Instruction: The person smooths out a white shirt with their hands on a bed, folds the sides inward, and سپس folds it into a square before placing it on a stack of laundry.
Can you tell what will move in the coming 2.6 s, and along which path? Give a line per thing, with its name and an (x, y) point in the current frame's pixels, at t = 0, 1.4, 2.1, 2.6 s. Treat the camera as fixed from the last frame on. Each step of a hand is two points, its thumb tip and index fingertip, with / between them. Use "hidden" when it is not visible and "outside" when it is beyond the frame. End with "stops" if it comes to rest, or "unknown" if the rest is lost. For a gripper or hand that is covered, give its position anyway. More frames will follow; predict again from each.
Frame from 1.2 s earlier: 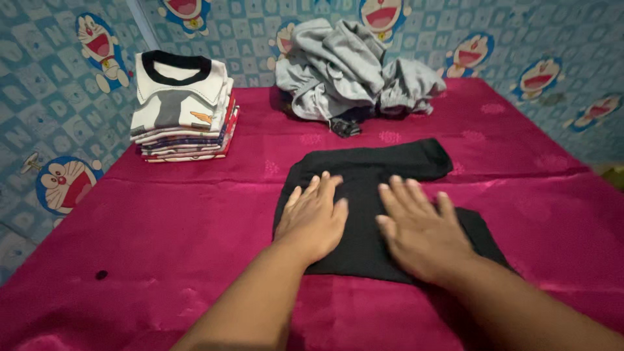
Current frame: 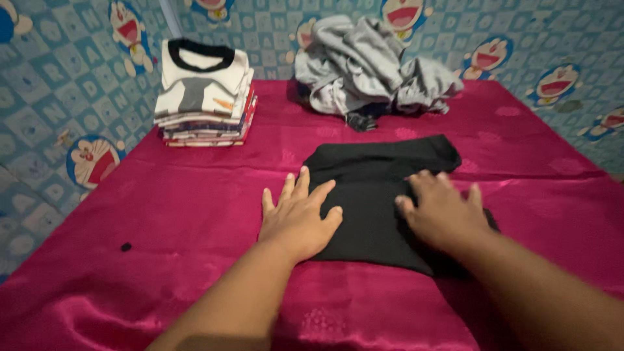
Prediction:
right hand: (396, 199)/(409, 170) (399, 146)/(413, 129) (392, 189)/(403, 160) (424, 207)/(437, 175)

